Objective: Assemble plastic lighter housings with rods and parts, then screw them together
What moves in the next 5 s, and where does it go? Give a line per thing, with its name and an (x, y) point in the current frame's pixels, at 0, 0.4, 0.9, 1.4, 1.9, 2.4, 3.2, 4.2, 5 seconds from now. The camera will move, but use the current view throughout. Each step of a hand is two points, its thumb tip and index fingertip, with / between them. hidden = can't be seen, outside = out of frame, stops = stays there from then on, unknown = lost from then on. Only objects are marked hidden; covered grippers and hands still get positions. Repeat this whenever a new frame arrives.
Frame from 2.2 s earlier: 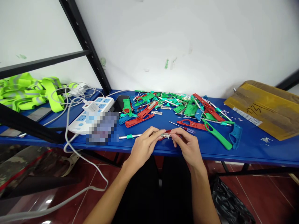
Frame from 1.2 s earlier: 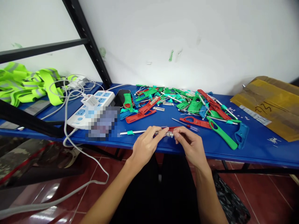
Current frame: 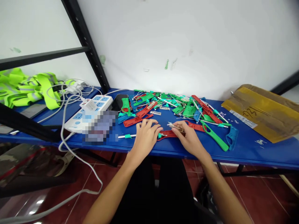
small clear lighter gas tank: (173, 126) (166, 131) stops
left hand: (160, 128)/(161, 127) (160, 128)/(161, 131) (161, 131)/(162, 133) (161, 132)/(162, 133) (161, 133)/(162, 134) (162, 133)/(163, 134) (163, 134)/(163, 135) (159, 142)/(158, 133) (159, 142)/(156, 134)
right hand: (172, 128)/(171, 126) (169, 132)/(165, 128) (171, 132)/(166, 131) (171, 132)/(165, 131) (171, 133)/(166, 132) (171, 133)/(165, 132) (170, 134)/(165, 133) (170, 132)/(165, 132) (171, 132)/(165, 130)

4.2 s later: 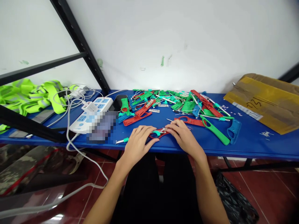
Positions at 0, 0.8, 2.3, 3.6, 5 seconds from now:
red lighter cover half: (192, 121) (192, 121) (192, 121) (189, 122) (162, 129)
small clear lighter gas tank: (165, 130) (165, 130) (163, 133) (172, 131) hidden
left hand: (158, 139)/(156, 130) (158, 138)/(155, 132) (156, 141)/(154, 133) (157, 136)/(157, 128) (147, 129)/(151, 126)
right hand: (168, 129)/(164, 129) (169, 128)/(163, 127) (168, 136)/(161, 132) (194, 124)/(191, 120) (169, 135)/(164, 125)

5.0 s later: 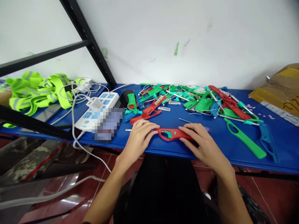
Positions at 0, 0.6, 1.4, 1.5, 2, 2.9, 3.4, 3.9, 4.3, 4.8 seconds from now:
red lighter housing with metal rod: (164, 134) (164, 135) (166, 136) (167, 136) (178, 128) (187, 126) (186, 128) (183, 132) (170, 130) (160, 127)
red lighter cover half: (175, 134) (175, 136) (175, 137) (175, 137) (188, 134) (196, 135) (195, 136) (192, 140) (177, 135) (163, 137)
left hand: (157, 131)/(161, 128) (158, 132)/(162, 131) (155, 133)/(163, 133) (157, 134)/(164, 132) (171, 122)/(174, 118) (181, 115)/(184, 108) (184, 118)/(184, 116) (180, 124)/(182, 123) (188, 133)/(188, 126) (167, 121)/(171, 119)
right hand: (182, 140)/(176, 128) (181, 140)/(177, 132) (179, 141)/(175, 132) (179, 141)/(174, 131) (187, 139)/(185, 127) (197, 137)/(195, 148) (194, 138)/(195, 151) (189, 143)/(183, 145) (185, 144)/(179, 128) unknown

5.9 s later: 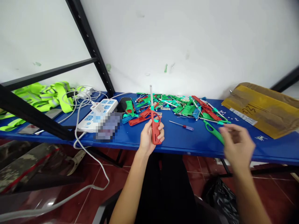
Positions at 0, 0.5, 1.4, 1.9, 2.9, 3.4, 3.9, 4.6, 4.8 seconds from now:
red lighter housing with metal rod: (154, 124) (154, 122) (158, 122) (159, 122) (153, 121) (150, 122) (152, 122) (150, 120) (150, 119)
red lighter cover half: (156, 131) (155, 128) (157, 128) (158, 128) (154, 128) (152, 128) (153, 128) (151, 125) (151, 125)
small screwdriver with red and purple handle: (183, 126) (183, 126) (183, 126) (183, 126) (183, 126) (183, 126) (183, 126) (179, 129) (176, 133)
left hand: (154, 117)/(162, 118) (153, 114)/(160, 120) (158, 116)/(163, 124) (158, 116)/(165, 122) (151, 115)/(158, 119) (149, 115)/(155, 118) (152, 120)/(157, 118) (151, 115)/(153, 119) (151, 116)/(153, 121)
right hand: (218, 128)/(222, 127) (159, 139)/(157, 140) (156, 140)/(160, 139) (155, 142)/(162, 139) (154, 139)/(160, 142) (156, 140)/(154, 138) (164, 140)/(162, 129) (185, 128)/(182, 128) (182, 131)/(181, 134)

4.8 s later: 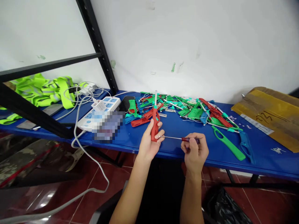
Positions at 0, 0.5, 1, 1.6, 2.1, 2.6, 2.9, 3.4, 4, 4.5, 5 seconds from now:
red lighter housing with metal rod: (155, 121) (154, 122) (155, 121) (158, 120) (162, 121) (163, 119) (165, 119) (166, 119) (164, 119) (163, 119) (166, 119)
red lighter cover half: (155, 128) (155, 128) (155, 127) (159, 128) (161, 128) (163, 126) (164, 126) (165, 126) (163, 127) (162, 126) (165, 126)
small screwdriver with red and purple handle: (183, 139) (180, 140) (179, 140) (183, 143) (184, 147) (185, 143) stops
left hand: (156, 118)/(158, 124) (155, 118)/(158, 123) (155, 118)/(158, 122) (162, 119)/(162, 123) (166, 119)/(165, 122) (163, 117)/(169, 122) (165, 118)/(169, 121) (165, 118)/(170, 122) (163, 118)/(168, 121) (162, 117)/(167, 121) (166, 119)/(170, 122)
right hand: (190, 137)/(188, 141) (186, 137)/(186, 140) (183, 138)/(183, 139) (185, 144)/(182, 142) (184, 151)/(183, 142) (186, 148)/(185, 142) (186, 145)/(187, 154) (186, 146)/(186, 151) (187, 145)/(186, 148) (186, 146)/(184, 147) (185, 147)/(184, 144)

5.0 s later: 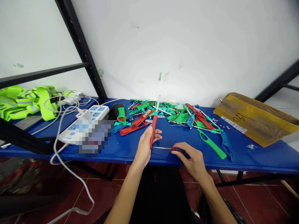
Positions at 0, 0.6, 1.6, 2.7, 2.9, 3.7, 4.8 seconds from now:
red lighter housing with metal rod: (154, 125) (152, 126) (152, 124) stops
left hand: (153, 125)/(158, 128) (152, 125)/(157, 129) (151, 124)/(156, 127) (148, 125)/(154, 127) (148, 124)/(153, 126) (146, 125)/(152, 127) (150, 126)/(153, 126)
right hand: (173, 151)/(172, 148) (172, 150)/(173, 152) (173, 151)/(173, 148) (170, 153)/(170, 148) (171, 151)/(172, 156) (170, 152)/(169, 147) (171, 152)/(171, 149)

